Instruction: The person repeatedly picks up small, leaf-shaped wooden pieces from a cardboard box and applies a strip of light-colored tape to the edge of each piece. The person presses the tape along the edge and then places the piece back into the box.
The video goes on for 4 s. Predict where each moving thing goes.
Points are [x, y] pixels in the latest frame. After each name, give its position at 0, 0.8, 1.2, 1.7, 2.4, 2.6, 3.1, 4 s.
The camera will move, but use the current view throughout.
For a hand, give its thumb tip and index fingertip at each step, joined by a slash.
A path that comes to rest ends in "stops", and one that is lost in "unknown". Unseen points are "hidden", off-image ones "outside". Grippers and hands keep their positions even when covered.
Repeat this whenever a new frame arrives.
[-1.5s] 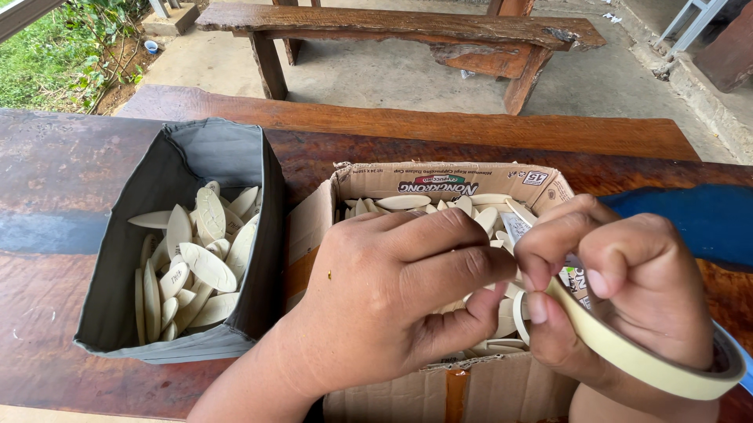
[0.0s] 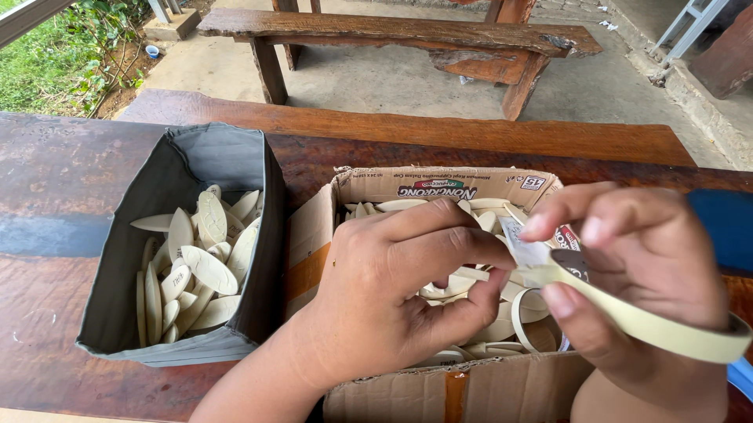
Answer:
roll of cream masking tape: [647, 317] [636, 328] [624, 332] [637, 320] [658, 284] [654, 281] [638, 255] [562, 331]
leaf-shaped wooden piece: hidden hidden hidden hidden [430, 241] [446, 239] [455, 232] [458, 307]
left hand: [499, 268]/[501, 267] [502, 260]/[494, 236] [490, 252]/[488, 244] [496, 251]/[504, 233] [492, 236]/[484, 207] [446, 197]/[497, 187] [454, 204]/[467, 180] [447, 319]/[448, 304]
right hand: [554, 286]/[597, 237] [524, 257]/[581, 258] [509, 263]/[567, 262] [523, 271]/[588, 238] [541, 230]/[542, 224] [540, 224]/[544, 222] [535, 198]/[551, 173] [468, 325]/[470, 307]

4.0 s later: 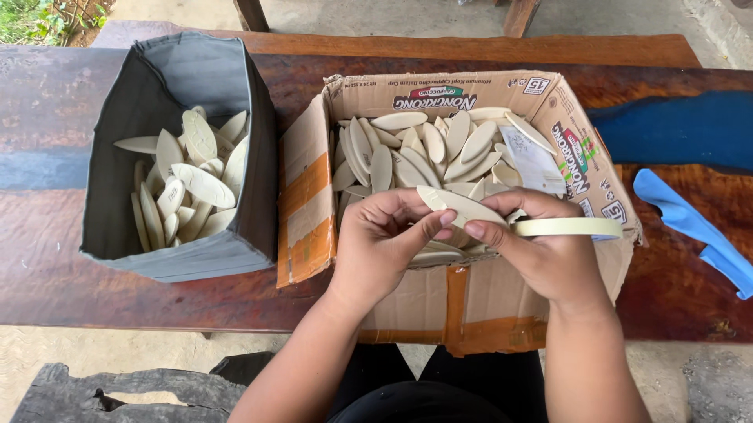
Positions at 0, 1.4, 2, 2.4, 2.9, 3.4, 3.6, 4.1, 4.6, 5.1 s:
roll of cream masking tape: [568, 228] [603, 272] [578, 290] [572, 275] [575, 273] [581, 279] [582, 286] [599, 286] [599, 292] [592, 289]
leaf-shaped wooden piece: [461, 210] [447, 223] [423, 231] [421, 233] [436, 242] [429, 231] [432, 230] [426, 227] [437, 229] [434, 248]
left hand: [450, 220]/[451, 206] [444, 217]/[465, 223] [469, 247]/[445, 231] [476, 232]/[441, 238] [477, 237]/[453, 244] [480, 242]/[442, 236] [485, 246]/[450, 237] [479, 250]/[434, 237] [470, 276]/[443, 243] [469, 257]/[439, 251]
right hand: [471, 228]/[474, 212] [492, 289]/[521, 204] [463, 312]/[501, 203] [501, 261]/[494, 221] [492, 240]/[496, 237] [495, 249]/[496, 247] [493, 253]/[496, 249] [503, 264]/[505, 252] [501, 278]/[501, 259] [492, 277]/[505, 252]

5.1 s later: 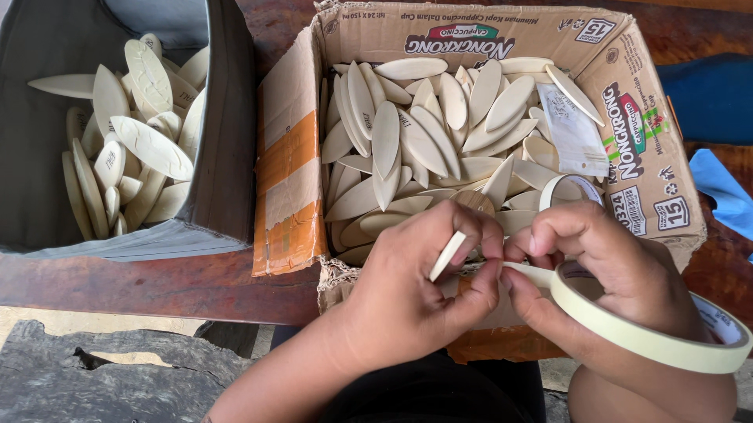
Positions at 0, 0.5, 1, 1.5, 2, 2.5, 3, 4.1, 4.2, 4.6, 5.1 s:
roll of cream masking tape: [651, 317] [628, 317] [621, 310] [603, 313] [596, 317] [595, 320] [601, 346] [631, 325] [629, 321] [653, 314] [720, 319]
leaf-shaped wooden piece: [447, 256] [426, 230] [423, 246] [433, 234] [428, 213] [421, 208] [392, 188] [435, 242] [432, 252] [439, 256] [537, 238]
left hand: [493, 269]/[456, 265] [500, 257]/[442, 249] [504, 252]/[438, 255] [491, 252]/[445, 247] [485, 240]/[446, 227] [485, 232]/[438, 222] [451, 195]/[412, 198] [513, 264]/[451, 258] [509, 262]/[446, 263] [499, 257]/[455, 263] [514, 241]/[517, 194]
right hand: [514, 284]/[535, 257] [516, 267]/[536, 238] [518, 251]/[524, 247] [505, 248]/[509, 250] [503, 259]/[505, 246] [506, 267]/[514, 257] [539, 297]/[604, 324] [528, 277]/[557, 263] [525, 277]/[536, 251] [548, 260]/[549, 251] [634, 249]/[631, 246]

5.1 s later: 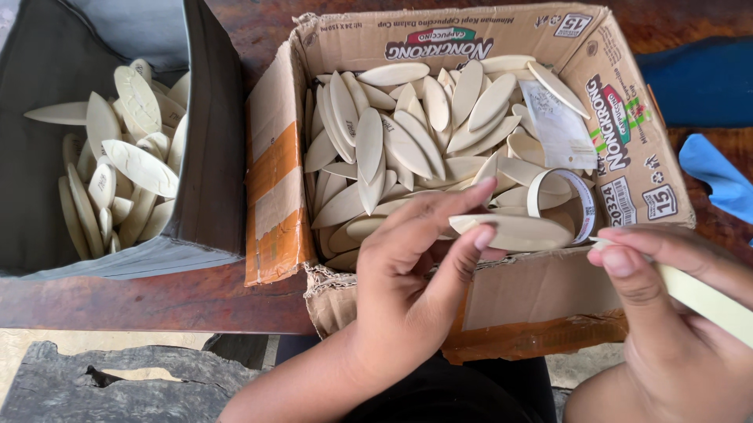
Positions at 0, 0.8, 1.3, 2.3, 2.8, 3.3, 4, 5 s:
roll of cream masking tape: [706, 303] [607, 325] [605, 327] [602, 329] [606, 329] [602, 341] stops
leaf-shaped wooden piece: [511, 231] [504, 263] [505, 265] [508, 261] [507, 265] [506, 269] stops
left hand: [489, 235]/[490, 188] [475, 276]/[508, 253] [474, 277]/[510, 248] [476, 278]/[510, 242] [482, 284]/[509, 243] [485, 283]/[506, 257] [481, 285]/[508, 256] [485, 295]/[506, 254]
right hand: [617, 237]/[615, 234] [517, 279]/[514, 274] [515, 278]/[515, 274] [510, 277]/[516, 268] [511, 284]/[518, 269] [510, 284]/[516, 274] [508, 279]/[514, 274] [511, 287]/[519, 274]

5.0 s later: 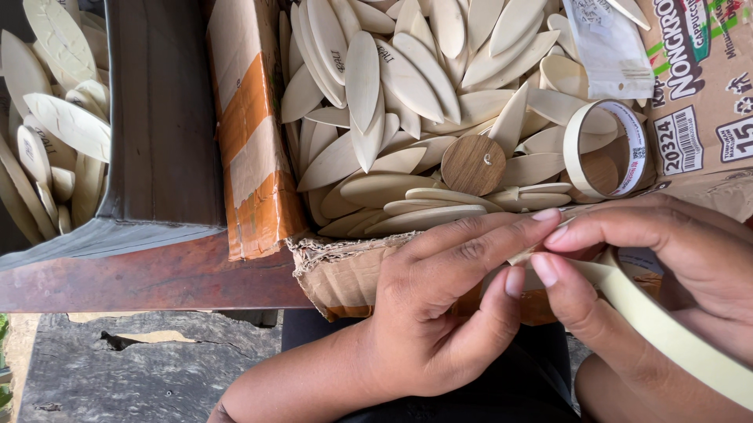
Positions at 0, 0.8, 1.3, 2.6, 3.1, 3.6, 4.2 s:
roll of cream masking tape: [680, 327] [676, 332] [704, 326] [664, 337] [692, 319] [685, 320] [682, 320]
leaf-shaped wooden piece: [547, 241] [555, 234] [577, 231] [566, 224] [569, 235] stops
left hand: [517, 279]/[547, 221] [519, 269]/[536, 234] [526, 277]/[553, 230] [516, 291]/[533, 243] [508, 284]/[530, 241] [504, 285]/[539, 250] [501, 286]/[542, 254]
right hand: [546, 259]/[558, 242] [536, 250]/[552, 247] [566, 251]/[571, 247] [536, 263]/[559, 271] [578, 281]/[580, 271] [543, 279]/[550, 263] [543, 284]/[553, 268]

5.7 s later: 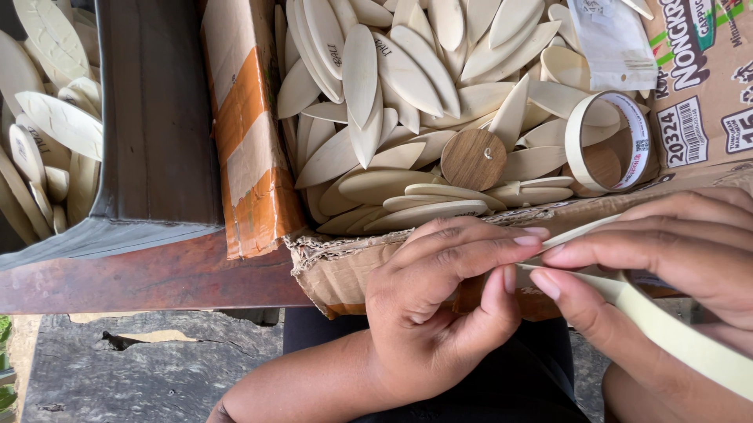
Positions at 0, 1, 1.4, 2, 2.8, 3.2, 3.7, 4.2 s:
roll of cream masking tape: [688, 335] [671, 318] [676, 320] [714, 288] [692, 341] [687, 319] [685, 315] [681, 309]
leaf-shaped wooden piece: [576, 234] [572, 216] [575, 214] [580, 226] [614, 200] [594, 208] [592, 203] [586, 212]
left hand: [515, 272]/[532, 249] [511, 272]/[528, 241] [522, 274]/[531, 247] [524, 273]/[531, 255] [520, 271]/[509, 260] [520, 283]/[513, 268] stops
right hand: [540, 271]/[550, 255] [524, 248]/[547, 256] [535, 257]/[557, 240] [578, 301]/[577, 254] [535, 262]/[569, 261] [554, 262]/[579, 254] [555, 256]/[578, 247] [561, 258]/[576, 202]

